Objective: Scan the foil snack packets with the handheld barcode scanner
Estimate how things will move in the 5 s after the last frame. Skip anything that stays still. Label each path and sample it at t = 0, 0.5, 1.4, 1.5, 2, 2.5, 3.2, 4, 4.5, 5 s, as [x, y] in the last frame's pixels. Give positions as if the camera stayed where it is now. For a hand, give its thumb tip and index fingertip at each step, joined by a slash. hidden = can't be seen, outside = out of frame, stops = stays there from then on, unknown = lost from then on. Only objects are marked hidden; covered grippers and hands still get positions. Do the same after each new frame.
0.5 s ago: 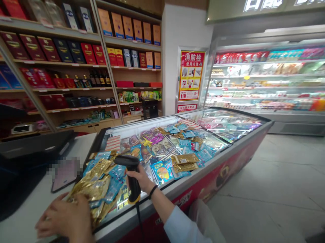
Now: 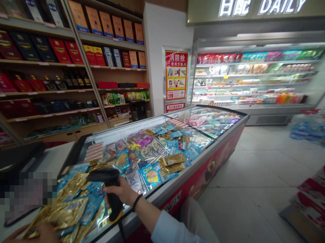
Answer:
black and yellow barcode scanner: [112, 189] [153, 161] [192, 142] [191, 142] [190, 144] [192, 141] [189, 143] [191, 142] [191, 142] [161, 149]
blue foil snack packet: hidden hidden [172, 143] [172, 143] [172, 143] [160, 132] [159, 127] [160, 128] [158, 127] [49, 169]
right hand: [103, 189]/[105, 190] [147, 158]/[147, 161] [190, 138]/[187, 140] [189, 139]/[187, 141] [188, 140]/[187, 144] [190, 137]/[188, 140] [185, 139]/[185, 141] [187, 138]/[185, 141] [188, 138]/[186, 141] [155, 147]/[155, 150]

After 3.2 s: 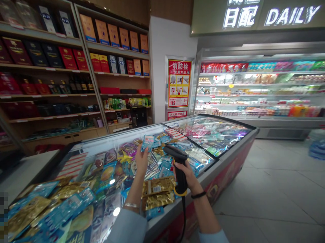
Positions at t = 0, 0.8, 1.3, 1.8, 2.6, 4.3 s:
black and yellow barcode scanner: [179, 168] [181, 169] [181, 169] [133, 183] [52, 208] [101, 183]
blue foil snack packet: [147, 142] [149, 144] [145, 142] outside outside outside
left hand: [147, 147]/[143, 143] [148, 148]/[146, 147] [143, 147]/[139, 144] outside outside [26, 224]/[8, 210]
right hand: [175, 163]/[175, 164] [176, 163]/[175, 165] [176, 163]/[175, 166] [124, 180]/[127, 182] [40, 207]/[44, 212] [95, 175]/[94, 182]

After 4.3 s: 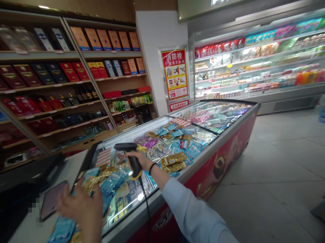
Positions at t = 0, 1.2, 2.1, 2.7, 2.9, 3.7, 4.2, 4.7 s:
black and yellow barcode scanner: [132, 158] [188, 138] [177, 136] [177, 138] [177, 139] [179, 135] [173, 135] [119, 157]
blue foil snack packet: hidden [175, 151] [151, 139] [152, 136] [153, 136] [153, 135] [113, 146] [49, 211]
left hand: [96, 183]/[82, 177] [173, 155]/[169, 154] [154, 141]/[144, 136] [156, 139]/[147, 133] [156, 139]/[148, 133] [156, 138]/[147, 132] [120, 149]/[96, 143] [52, 209]/[40, 205]
right hand: [127, 153]/[127, 158] [186, 134]/[184, 137] [175, 134]/[174, 136] [174, 137]/[173, 138] [174, 138]/[174, 139] [176, 134]/[174, 136] [171, 132]/[169, 136] [115, 154]/[115, 160]

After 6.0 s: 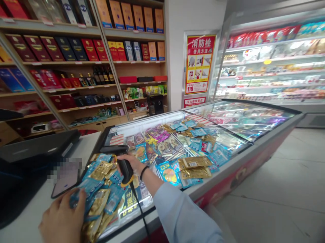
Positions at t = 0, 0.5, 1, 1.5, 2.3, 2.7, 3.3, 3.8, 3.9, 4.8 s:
black and yellow barcode scanner: [122, 161] [123, 159] [164, 135] [210, 126] [215, 132] [215, 132] [217, 131] [216, 131] [216, 131] [211, 133]
blue foil snack packet: hidden hidden hidden hidden [202, 143] [202, 143] [196, 134] [190, 136] [190, 135] [178, 123]
right hand: [117, 157]/[117, 163] [116, 155]/[115, 162] [161, 130]/[157, 134] [210, 121]/[203, 124] [215, 128]/[209, 130] [215, 128]/[210, 130] [216, 128]/[210, 130] [216, 128]/[209, 131] [216, 128]/[210, 130] [206, 130]/[206, 132]

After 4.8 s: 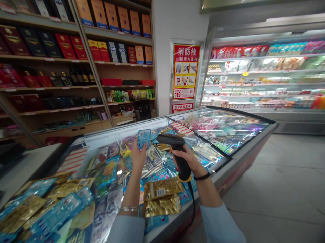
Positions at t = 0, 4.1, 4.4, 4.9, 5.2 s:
black and yellow barcode scanner: [179, 154] [114, 169] [156, 153] [184, 148] [184, 150]
blue foil snack packet: [144, 138] outside hidden hidden hidden
left hand: [145, 143]/[142, 137] [19, 220]/[1, 210] [106, 173]/[97, 166] [153, 152]/[153, 151] [154, 148]/[160, 149]
right hand: [172, 151]/[173, 152] [112, 160]/[104, 167] [155, 148]/[149, 150] [184, 143]/[178, 146] [183, 145]/[177, 147]

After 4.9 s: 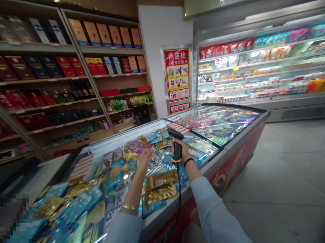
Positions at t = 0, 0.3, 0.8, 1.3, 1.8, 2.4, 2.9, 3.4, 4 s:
black and yellow barcode scanner: [177, 144] [177, 145] [176, 145] [176, 146] [164, 144] [163, 148] [165, 147] [164, 147] [119, 166]
small gold foil snack packet: hidden hidden hidden hidden [134, 145] [132, 141] [132, 141] [132, 140] [73, 169]
left hand: [151, 150]/[151, 150] [153, 147]/[158, 147] [148, 149]/[153, 148] [148, 149]/[149, 149] [130, 146]/[131, 143] [129, 146]/[127, 142] [128, 145]/[127, 142] [130, 144]/[128, 140] [56, 179]/[55, 171]
right hand: [176, 140]/[172, 142] [176, 141]/[172, 144] [176, 142]/[171, 145] [175, 142]/[171, 145] [160, 143]/[159, 144] [159, 147]/[160, 148] [162, 146]/[161, 147] [162, 145]/[157, 146] [115, 165]/[109, 168]

